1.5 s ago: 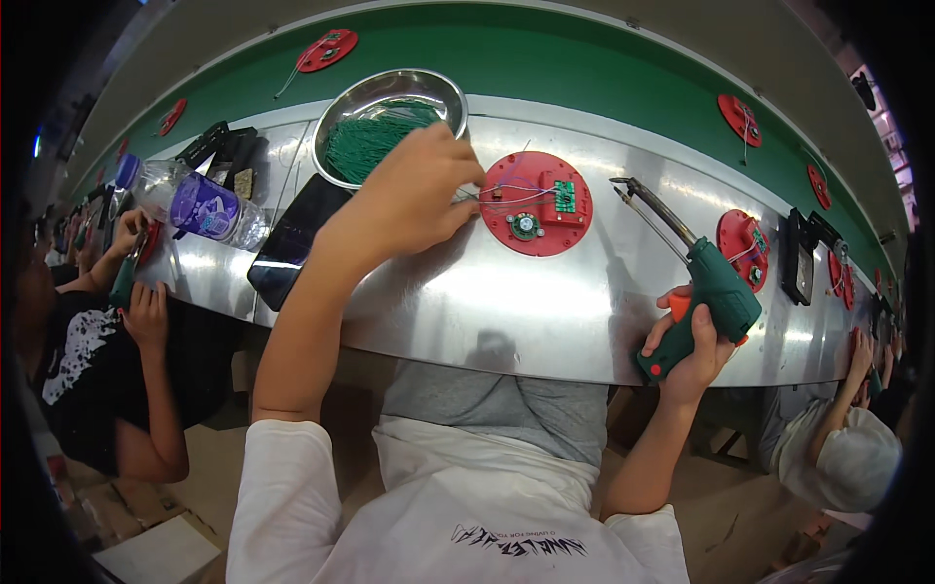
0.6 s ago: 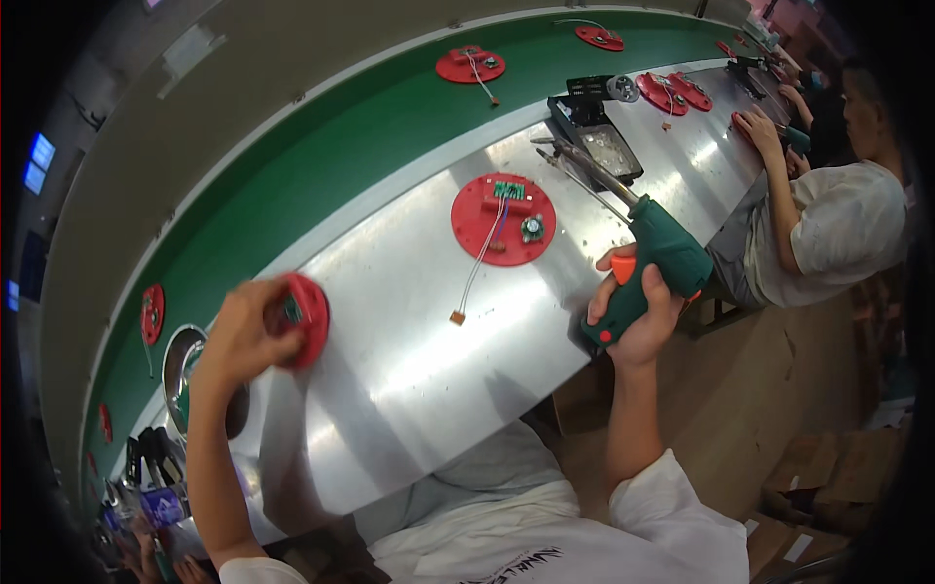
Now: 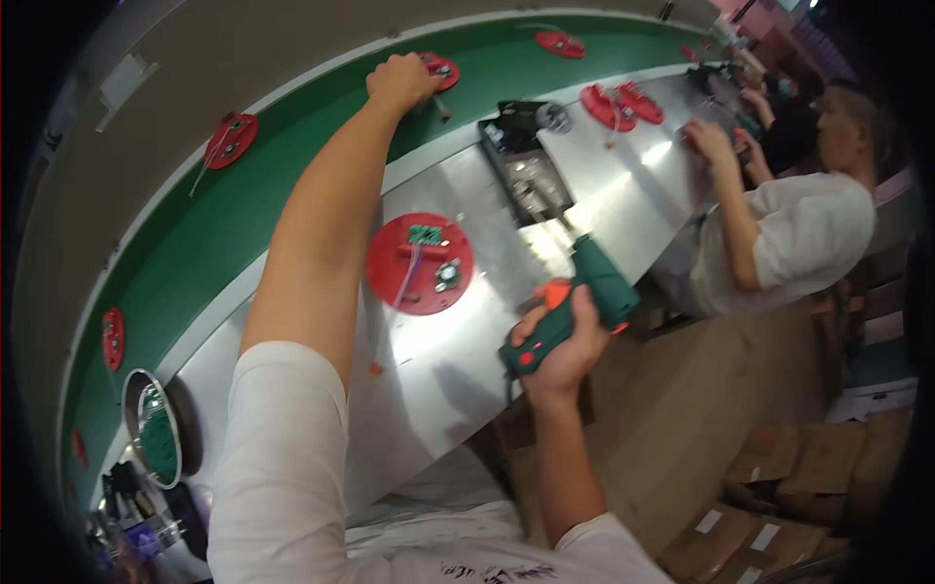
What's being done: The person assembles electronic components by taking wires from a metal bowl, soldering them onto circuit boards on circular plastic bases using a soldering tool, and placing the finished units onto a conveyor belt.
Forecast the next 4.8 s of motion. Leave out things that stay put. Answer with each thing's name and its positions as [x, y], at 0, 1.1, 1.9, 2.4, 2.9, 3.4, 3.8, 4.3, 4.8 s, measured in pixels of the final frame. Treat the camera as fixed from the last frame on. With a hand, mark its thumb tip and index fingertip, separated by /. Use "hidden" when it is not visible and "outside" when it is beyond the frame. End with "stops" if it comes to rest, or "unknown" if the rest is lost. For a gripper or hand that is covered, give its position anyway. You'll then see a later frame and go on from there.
green soldering gun: [592, 285] [605, 261] [613, 263] [615, 262] [607, 280] [405, 435] [368, 456] [349, 446] [352, 455]
red round base with circuit board: [434, 73] [251, 402] [250, 426] stops
short green wire: hidden hidden hidden [141, 408] [217, 415] [228, 448] [239, 440] stops
left hand: [434, 79]/[413, 74] [216, 425]/[204, 403] [168, 403]/[165, 399] [140, 400]/[138, 394] [237, 440]/[226, 427] [227, 459]/[222, 452] [241, 451]/[235, 447] stops
right hand: [588, 288]/[560, 284] [605, 259]/[565, 261] [613, 269]/[579, 270] [614, 274]/[577, 267] [603, 292]/[561, 281] [401, 472]/[386, 409] [373, 487]/[355, 451] [359, 474]/[339, 444] [359, 482]/[337, 453]

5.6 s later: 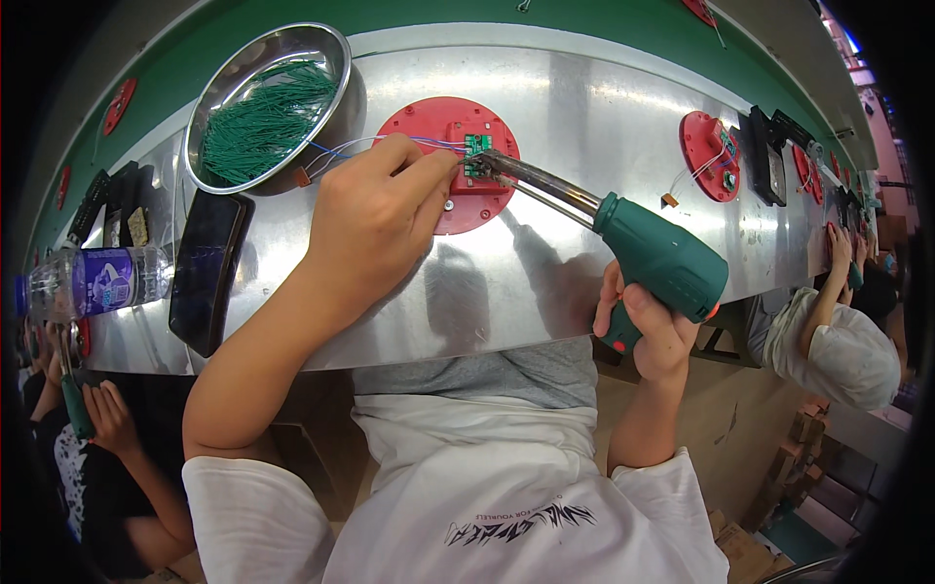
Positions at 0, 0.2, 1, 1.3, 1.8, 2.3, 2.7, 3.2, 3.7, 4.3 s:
green soldering gun: [653, 254] [685, 248] [766, 249] [764, 250] [760, 264] [762, 268] [773, 257] [770, 251] [776, 253] [775, 256]
red round base with circuit board: [447, 165] [447, 165] [499, 146] [533, 135] outside stops
red round base with circuit board: outside outside outside outside outside [618, 60] [506, 165] [491, 171] stops
right hand: [625, 292]/[617, 253] [669, 275]/[659, 222] [761, 258]/[730, 231] [755, 253]/[741, 234] [746, 262]/[738, 245] [748, 260]/[733, 241] [758, 256]/[740, 236] [759, 251]/[739, 234] [763, 250]/[740, 234] [759, 259]/[743, 237]

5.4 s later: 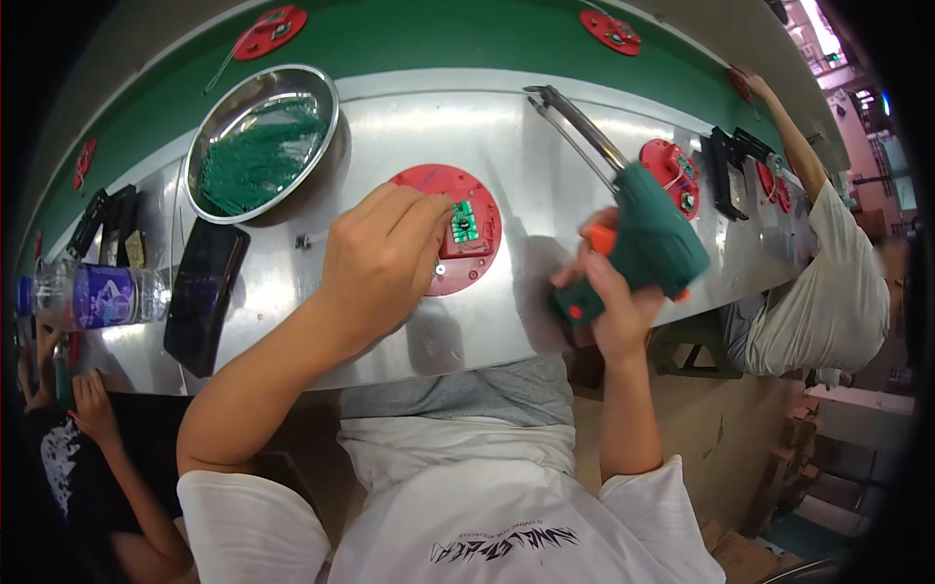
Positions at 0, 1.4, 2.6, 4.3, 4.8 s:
green soldering gun: [652, 231] [637, 311] [626, 318] [653, 303] [698, 281]
left hand: [446, 219]/[448, 208] [430, 241]/[435, 231] [413, 259]/[425, 225] [424, 250]/[431, 233] [426, 251]/[431, 238]
right hand: [597, 258]/[609, 206] [604, 347]/[598, 293] [590, 356]/[586, 301] [621, 340]/[616, 281] [667, 307]/[669, 255]

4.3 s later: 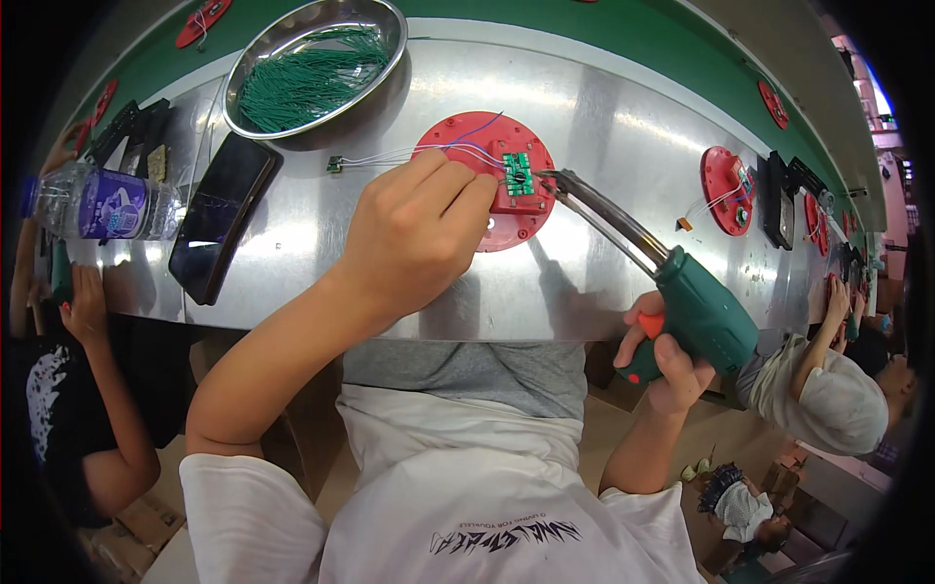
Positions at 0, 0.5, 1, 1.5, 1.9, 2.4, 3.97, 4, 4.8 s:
green soldering gun: [698, 307] [742, 295] [751, 273] [769, 288] [765, 300] [763, 301] [777, 295] [775, 299] [702, 271]
red round base with circuit board: [484, 181] [484, 181] [484, 181] [590, 74] outside stops
red round base with circuit board: outside outside outside outside [614, 8] [641, 58] [552, 156] stops
short green wire: hidden hidden hidden hidden hidden hidden [376, 8] [383, 5] [565, 153]
left hand: [469, 204]/[482, 186] [472, 206]/[482, 192] [472, 194]/[479, 177] [534, 86]/[552, 34] [647, 8]/outside [674, 27]/[656, 28] [366, 8]/[368, 7] [375, 5]/[377, 5] [557, 163]/[548, 163]
right hand: [660, 339]/[663, 276] [708, 315]/[716, 263] [728, 286]/[716, 255] [753, 287]/[742, 267] [749, 293]/[743, 276] [746, 292]/[739, 275] [760, 294]/[744, 271] [759, 296]/[741, 272] [673, 303]/[675, 268]

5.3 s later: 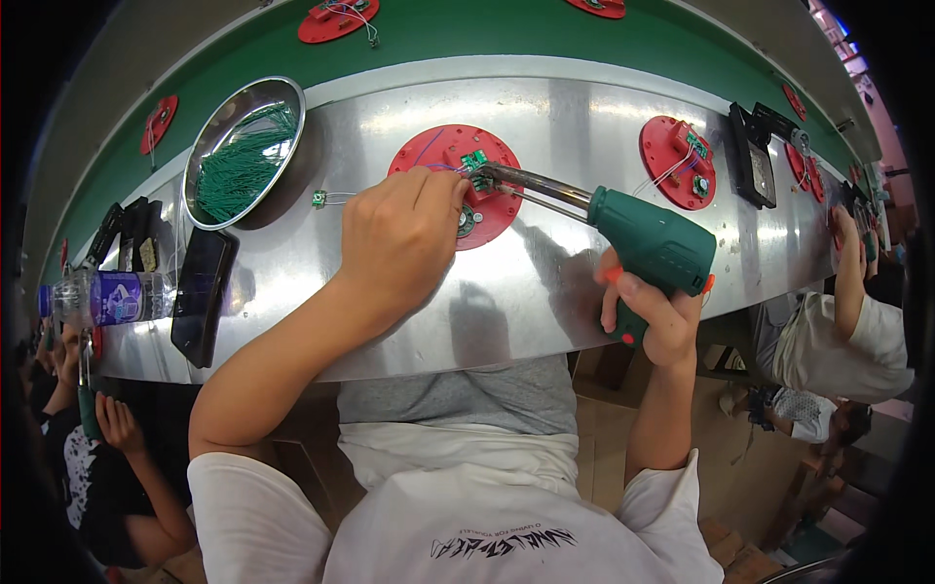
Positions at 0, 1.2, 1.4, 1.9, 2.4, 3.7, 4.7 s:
green soldering gun: [646, 239] [647, 259] [648, 250] [717, 256] [743, 249] stops
red round base with circuit board: [337, 18] [337, 18] [337, 18] [337, 18] [337, 18] [442, 166] [396, 221]
red round base with circuit board: [159, 124] [159, 124] [159, 124] [159, 124] [159, 124] [159, 124] [489, 62]
left hand: [465, 192]/[450, 197] [456, 200]/[447, 204] [456, 199]/[442, 207] [456, 198]/[443, 210] [449, 189]/[437, 199] [434, 142]/[466, 115] [470, 43]/[456, 47]
right hand: [628, 277]/[613, 239] [618, 294]/[615, 259] [623, 290]/[612, 260] [688, 283]/[685, 229] [726, 269]/[696, 251] [737, 261]/[712, 243] [737, 246]/[710, 236]

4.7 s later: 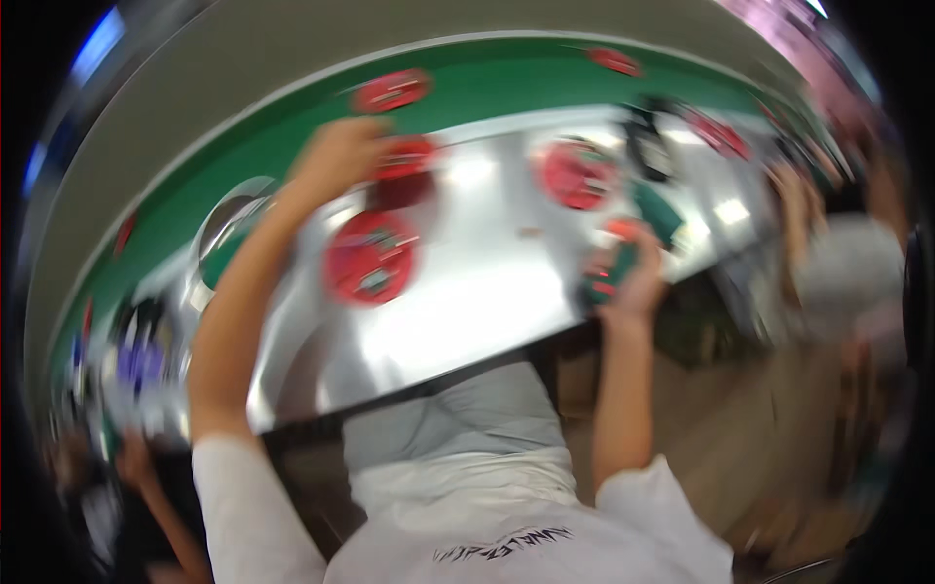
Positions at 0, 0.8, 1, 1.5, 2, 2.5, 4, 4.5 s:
green soldering gun: [650, 219] [665, 219] [652, 214] [652, 227] [651, 244] [540, 322] [532, 307] [561, 274]
red round base with circuit board: [400, 156] [426, 202] stops
short green wire: hidden hidden hidden [241, 205] [324, 280] [369, 297] stops
left hand: [389, 143]/[382, 148] [272, 238]/[268, 217] [257, 258]/[257, 252] [242, 216]/[242, 210] [314, 289]/[313, 279] [358, 309]/[354, 300] stops
right hand: [640, 223]/[613, 226] [660, 229]/[634, 226] [651, 221]/[624, 221] [645, 207]/[620, 213] [629, 266]/[601, 246] [519, 362]/[513, 328] [520, 350]/[510, 313] [550, 307]/[535, 267]

